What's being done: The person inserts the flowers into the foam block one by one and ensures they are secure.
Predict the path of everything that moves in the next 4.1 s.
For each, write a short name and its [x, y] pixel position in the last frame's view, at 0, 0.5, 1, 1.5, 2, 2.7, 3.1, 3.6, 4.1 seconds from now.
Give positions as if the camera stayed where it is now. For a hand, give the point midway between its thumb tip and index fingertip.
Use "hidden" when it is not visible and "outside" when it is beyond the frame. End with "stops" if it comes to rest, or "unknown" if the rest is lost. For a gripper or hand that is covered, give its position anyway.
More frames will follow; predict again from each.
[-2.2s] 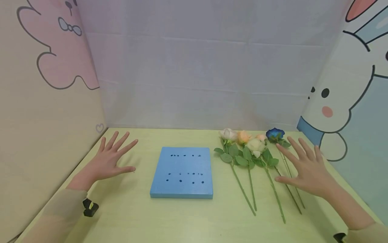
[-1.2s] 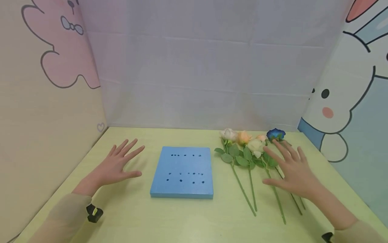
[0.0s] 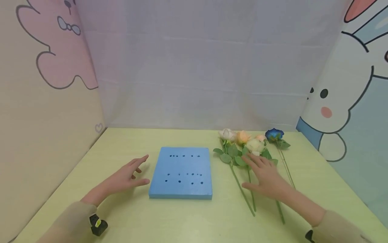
pale pink rose: [231, 163] [231, 163] [231, 163] [231, 163] [230, 163] [226, 160] [222, 149] [209, 116] [195, 106]
left hand: [148, 168] [151, 172] [154, 174] [155, 174] stops
right hand: [242, 170] [238, 173] [235, 175] [234, 177] [233, 178] [229, 172] [224, 164] [208, 141] [191, 131]

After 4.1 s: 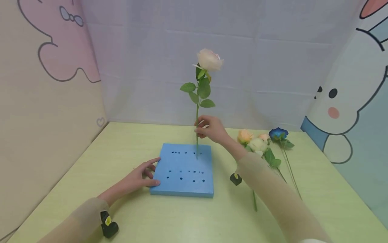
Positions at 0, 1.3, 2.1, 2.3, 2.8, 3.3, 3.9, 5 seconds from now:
pale pink rose: [198, 103] [175, 103] [177, 103] [176, 103] [171, 105] stops
right hand: [194, 129] [172, 133] [172, 135] [172, 137] [170, 139] stops

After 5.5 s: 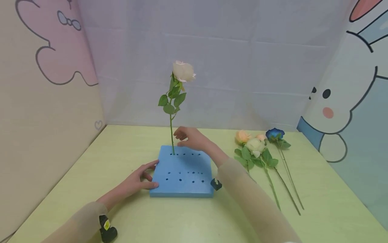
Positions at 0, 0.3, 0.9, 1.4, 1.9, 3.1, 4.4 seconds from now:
peach-orange rose: [248, 166] [248, 166] [248, 166] [248, 166] [248, 166] [248, 166] [231, 149]
right hand: [175, 140] [183, 136] [209, 134] [234, 141] [245, 155] [246, 173] [232, 162]

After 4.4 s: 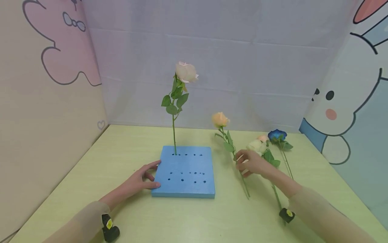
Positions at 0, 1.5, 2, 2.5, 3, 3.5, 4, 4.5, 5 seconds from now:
peach-orange rose: [233, 150] [205, 113] [204, 115] [202, 117] stops
right hand: [234, 163] [201, 131] [199, 134] [199, 137] stops

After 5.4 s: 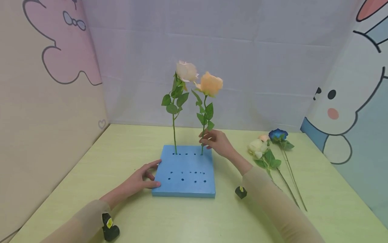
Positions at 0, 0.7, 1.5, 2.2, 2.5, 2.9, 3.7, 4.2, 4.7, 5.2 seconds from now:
cream white rose: [269, 172] [269, 172] [269, 172] [269, 172] [269, 172] [269, 172] [269, 172] [269, 172] [269, 172] [272, 180]
right hand: [200, 139] [200, 139] [208, 141] [235, 146] [247, 151] [257, 156] [268, 169] [269, 176] [269, 178] [269, 180]

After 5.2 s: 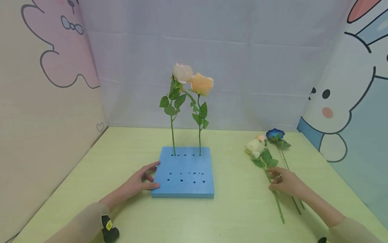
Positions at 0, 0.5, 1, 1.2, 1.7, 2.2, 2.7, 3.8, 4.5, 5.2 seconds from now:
cream white rose: [267, 174] [262, 174] [257, 170] [255, 162] [242, 147] [222, 136] [199, 127] [169, 131] [168, 134] [168, 138]
right hand: [267, 179] [264, 179] [258, 175] [254, 170] [239, 158] [220, 151] [195, 144] [166, 145] [165, 151] [166, 155]

